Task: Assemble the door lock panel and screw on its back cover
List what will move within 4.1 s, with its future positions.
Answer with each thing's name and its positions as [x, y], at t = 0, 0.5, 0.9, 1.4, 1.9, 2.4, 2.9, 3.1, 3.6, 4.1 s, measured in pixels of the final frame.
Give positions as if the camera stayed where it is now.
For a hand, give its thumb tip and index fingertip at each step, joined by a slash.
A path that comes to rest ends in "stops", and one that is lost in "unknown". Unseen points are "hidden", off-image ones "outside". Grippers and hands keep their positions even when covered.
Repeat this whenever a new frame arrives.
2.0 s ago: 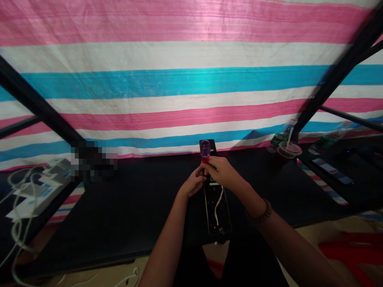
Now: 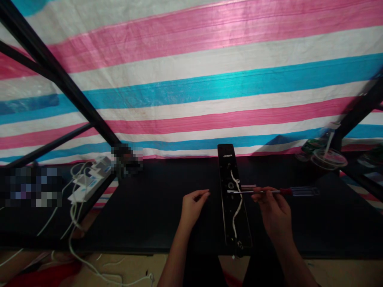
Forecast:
purple and red screwdriver: [274, 191] [283, 198] [287, 153] [246, 128] [235, 134] [234, 125] [236, 127] [235, 124] stops
left hand: [208, 194]/[209, 192] [193, 195]/[193, 191] [226, 206]/[219, 191] stops
right hand: [266, 191]/[264, 190] [276, 196]/[274, 198] [271, 152]/[266, 155] [239, 130]/[238, 134] [233, 135]/[230, 139] [230, 129]/[231, 132] [229, 130]/[232, 132] [231, 128]/[230, 129] stops

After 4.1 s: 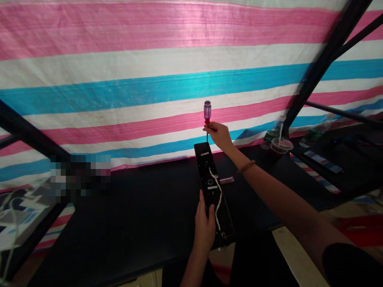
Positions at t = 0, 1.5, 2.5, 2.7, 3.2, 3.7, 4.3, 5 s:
purple and red screwdriver: [207, 124] [214, 125] [231, 161] [245, 170] [248, 179] stops
long black back cover: [212, 188] [212, 188] [212, 188] [212, 188] [212, 188] [212, 188] [213, 185] [288, 188]
left hand: [210, 204]/[201, 190] [210, 204]/[201, 190] [199, 191]/[196, 185] [181, 196]/[179, 192] [175, 195]/[175, 193] [178, 202]/[176, 197] [206, 213]/[203, 198] [209, 214]/[204, 197]
right hand: [203, 127]/[204, 129] [210, 128]/[208, 128] [226, 163]/[226, 163] [242, 170]/[241, 171] [246, 182]/[246, 186] [239, 176]/[239, 173] [206, 162]/[202, 163] [278, 159]/[269, 160]

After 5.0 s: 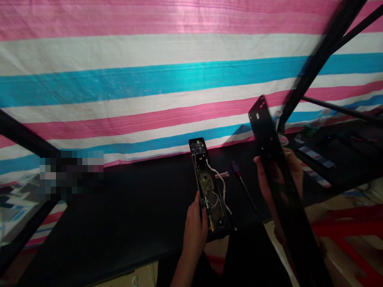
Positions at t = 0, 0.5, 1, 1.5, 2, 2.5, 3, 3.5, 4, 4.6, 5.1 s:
long black back cover: [281, 183] [256, 181] [257, 185] [254, 185] stops
thick white connector cable: [224, 183] [224, 183] [224, 183] [224, 183] [224, 183] [226, 173] [224, 179] [230, 187] [235, 193] stops
small metal plate with hole: [206, 183] [206, 183] [206, 183] [206, 181] [231, 192] stops
small metal ring: hidden hidden hidden hidden [204, 180] [189, 199] [187, 202] [185, 205] stops
left hand: [204, 209]/[199, 192] [203, 209]/[201, 193] [203, 209]/[201, 193] [203, 209]/[200, 194] [204, 180]/[205, 175] [189, 199]/[188, 195] [198, 209]/[196, 198] [209, 213]/[210, 201] [210, 214]/[211, 203] stops
right hand: [272, 154]/[264, 156] [245, 158]/[245, 159] [241, 163]/[239, 161] [207, 178]/[204, 175] [233, 188]/[228, 185] [221, 175]/[217, 171] [203, 157]/[203, 156] [206, 154]/[203, 155] [217, 154]/[214, 152] [200, 170]/[198, 171] [199, 159]/[195, 152]

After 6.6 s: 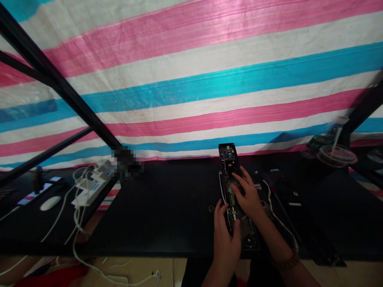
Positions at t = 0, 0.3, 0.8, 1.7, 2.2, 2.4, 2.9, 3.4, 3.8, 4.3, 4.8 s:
left hand: [233, 219]/[229, 205] [228, 187]/[223, 178] stops
right hand: [235, 184]/[232, 174] [235, 186]/[236, 171] [237, 186]/[241, 171] [237, 186]/[241, 171] [238, 186]/[241, 171] [238, 186]/[241, 171] [238, 186]/[241, 172] [237, 186]/[241, 171] [238, 186]/[241, 171] [236, 188]/[236, 177] [236, 188]/[234, 188]

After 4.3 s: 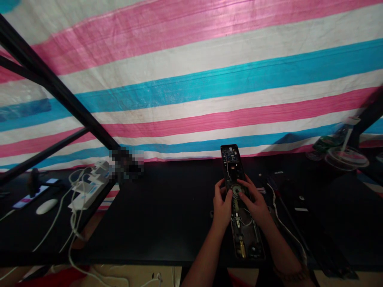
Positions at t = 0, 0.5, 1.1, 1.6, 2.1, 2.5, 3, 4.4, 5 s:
right hand: [239, 192]/[238, 180] [239, 192]/[237, 192] [239, 192]/[236, 191] [239, 191]/[236, 192] [239, 192]/[236, 191] [240, 192]/[236, 191] [239, 193]/[236, 191] [243, 190]/[239, 189] [247, 184]/[242, 181]

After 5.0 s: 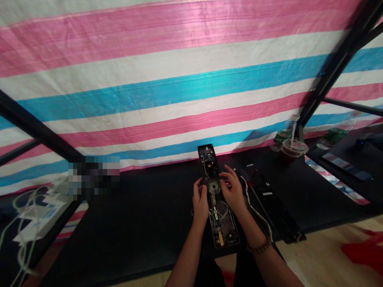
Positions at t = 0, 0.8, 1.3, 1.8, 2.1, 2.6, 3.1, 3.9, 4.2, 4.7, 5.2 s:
thin white wire: [205, 171] [205, 174] [204, 175] [205, 176] [205, 176] [205, 177] [204, 176] [206, 185] [212, 188] [212, 178] [205, 179]
left hand: [205, 185]/[203, 180] [205, 185]/[203, 180] [206, 185]/[203, 180] [206, 186]/[203, 181] [206, 186]/[203, 181] [205, 185]/[204, 181] [205, 186]/[203, 180] [213, 200]/[219, 195] [217, 210]/[226, 204] [220, 216]/[216, 201] [223, 220]/[216, 201]
right hand: [222, 180]/[218, 178] [207, 176]/[205, 176] [207, 176]/[204, 176] [207, 177]/[205, 177] [207, 177]/[206, 178] [208, 178]/[207, 177] [208, 177]/[206, 174] [209, 181]/[198, 177] [213, 180]/[204, 180] [212, 161]/[210, 163] [203, 161]/[201, 163]

